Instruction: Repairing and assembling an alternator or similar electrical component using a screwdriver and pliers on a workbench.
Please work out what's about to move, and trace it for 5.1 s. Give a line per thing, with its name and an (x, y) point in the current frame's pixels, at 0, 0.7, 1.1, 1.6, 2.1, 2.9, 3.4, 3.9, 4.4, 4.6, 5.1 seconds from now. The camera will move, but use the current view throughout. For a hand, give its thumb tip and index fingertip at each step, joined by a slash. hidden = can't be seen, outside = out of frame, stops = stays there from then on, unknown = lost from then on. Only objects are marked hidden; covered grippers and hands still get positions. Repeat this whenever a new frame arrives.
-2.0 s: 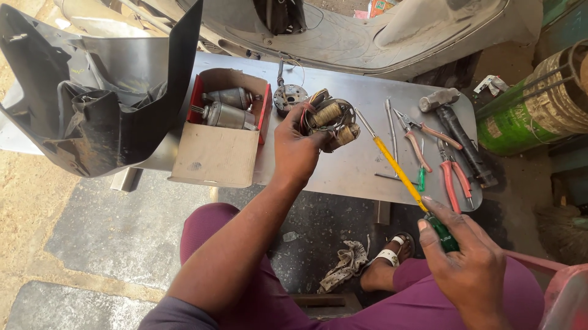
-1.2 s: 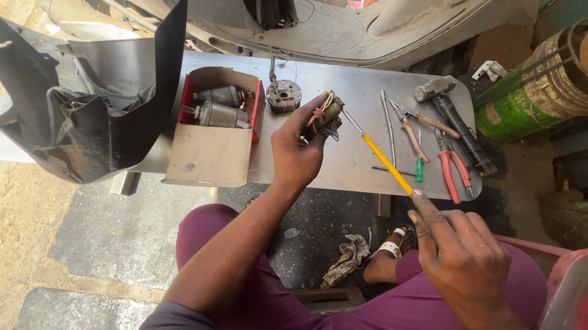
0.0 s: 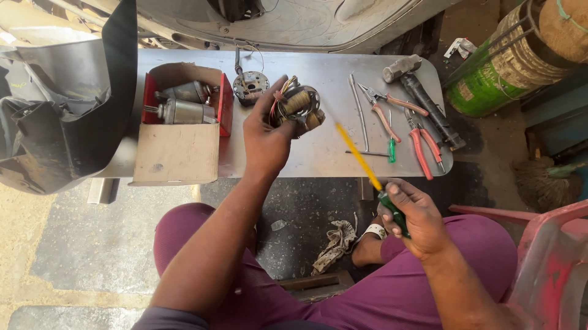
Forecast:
round stator plate with two coils and coloured wires: (298, 107) (277, 97) (336, 125) (329, 129) (306, 116) (299, 112) (304, 107) (314, 94) (309, 96) (317, 100) (318, 106)
long yellow screwdriver with green handle: (367, 171) (360, 115) (394, 84) (353, 118) (344, 129) (332, 144) stops
red-handled combination pliers: (421, 141) (421, 141) (421, 141) (421, 141) (421, 141) (421, 141) (440, 151) (477, 140) (431, 149) (417, 135) (360, 125)
left hand: (293, 119)/(284, 78) (253, 102)/(255, 66) (307, 122)/(312, 89) (304, 103)/(325, 103) (282, 106)/(297, 92) (272, 97)/(301, 88) (292, 83)/(295, 72) (294, 75)/(306, 56) (289, 86)/(308, 57) (294, 89)/(321, 58) (303, 88)/(324, 68)
right hand: (397, 186)/(380, 184) (351, 142)/(347, 138) (347, 141)/(356, 126) (340, 153)/(350, 140) (351, 147)/(352, 124) (378, 131)/(387, 116) (432, 163)/(445, 161) (464, 173)/(467, 136) (466, 171)/(455, 149) (479, 153)/(452, 127) (417, 149)/(398, 107)

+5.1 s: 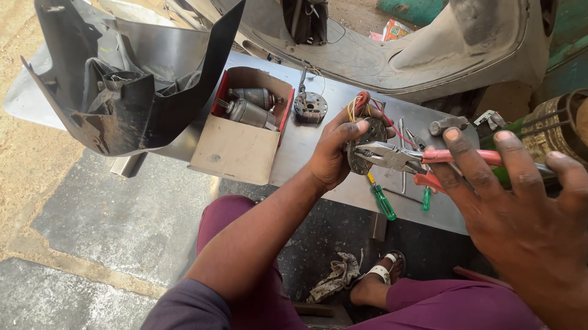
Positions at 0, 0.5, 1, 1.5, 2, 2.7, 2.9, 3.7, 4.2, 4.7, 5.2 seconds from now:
round stator plate with two coils and coloured wires: (367, 141) (362, 150) (354, 136) (355, 139) (360, 161) (353, 172) (353, 177) (357, 140) (354, 140) (353, 141) (363, 152)
red-handled combination pliers: (420, 163) (411, 169) (409, 180) (409, 187) (420, 162) (404, 171) (401, 173) (405, 173) (401, 174) (395, 193) (406, 173)
left hand: (361, 124)/(378, 111) (370, 128)/(381, 124) (374, 137)/(369, 116) (372, 139)/(370, 119) (372, 128)/(379, 140) (373, 138)/(371, 157) (374, 143)/(370, 162) (371, 134)/(369, 137) (369, 135)/(372, 131) (368, 142)/(370, 130) (373, 134)/(378, 137)
right hand: (453, 196)/(444, 157) (440, 194)/(437, 155) (439, 202)/(428, 179) (453, 231)/(417, 189) (448, 192)/(444, 151) (443, 197)/(429, 158) (440, 192)/(426, 156) (446, 194)/(433, 172) (437, 186)/(434, 172) (423, 232)/(395, 191) (442, 184)/(436, 162)

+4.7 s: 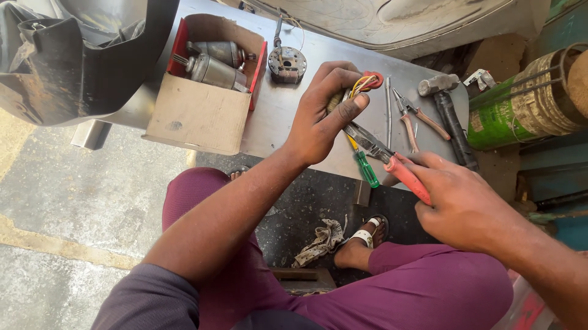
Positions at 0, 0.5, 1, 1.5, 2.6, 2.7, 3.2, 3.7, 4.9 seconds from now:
round stator plate with two coils and coloured wires: (345, 101) (355, 114) (345, 106) (355, 112) (358, 110) (358, 115) (352, 140) (350, 147) (359, 113)
red-handled combination pliers: (390, 161) (408, 141) (398, 162) (407, 146) (406, 153) (410, 151) (413, 152) (407, 158) (410, 160)
left hand: (363, 102)/(365, 87) (368, 92)/(374, 96) (368, 106)/(366, 92) (368, 95)/(374, 101) (368, 102)/(370, 102) (369, 101)/(368, 111) (372, 104)/(376, 116) (373, 108)/(374, 125) (379, 110)/(381, 111)
right hand: (417, 203)/(389, 158) (445, 151)/(441, 126) (435, 192)/(411, 163) (446, 156)/(447, 136) (434, 194)/(419, 162) (442, 174)/(447, 147) (445, 165)/(454, 129) (441, 173)/(444, 140) (445, 191)/(446, 159)

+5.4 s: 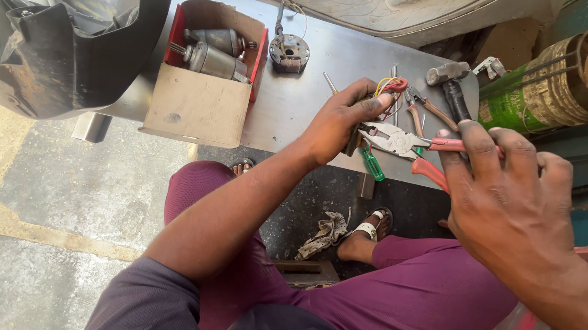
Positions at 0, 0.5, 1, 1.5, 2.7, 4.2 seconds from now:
round stator plate with two coils and coloured wires: (364, 124) (367, 112) (369, 110) (369, 129) (364, 100) (366, 111)
red-handled combination pliers: (422, 149) (419, 153) (414, 167) (425, 151) (409, 138) (405, 127)
left hand: (384, 98)/(387, 103) (386, 100)/(388, 107) (390, 115)/(391, 102) (379, 89)/(397, 103) (357, 76)/(376, 92) (350, 70)/(379, 63)
right hand: (452, 204)/(447, 151) (456, 184)/(461, 161) (447, 206)/(426, 173) (465, 166)/(475, 131) (423, 159)/(416, 115) (406, 153)/(425, 120)

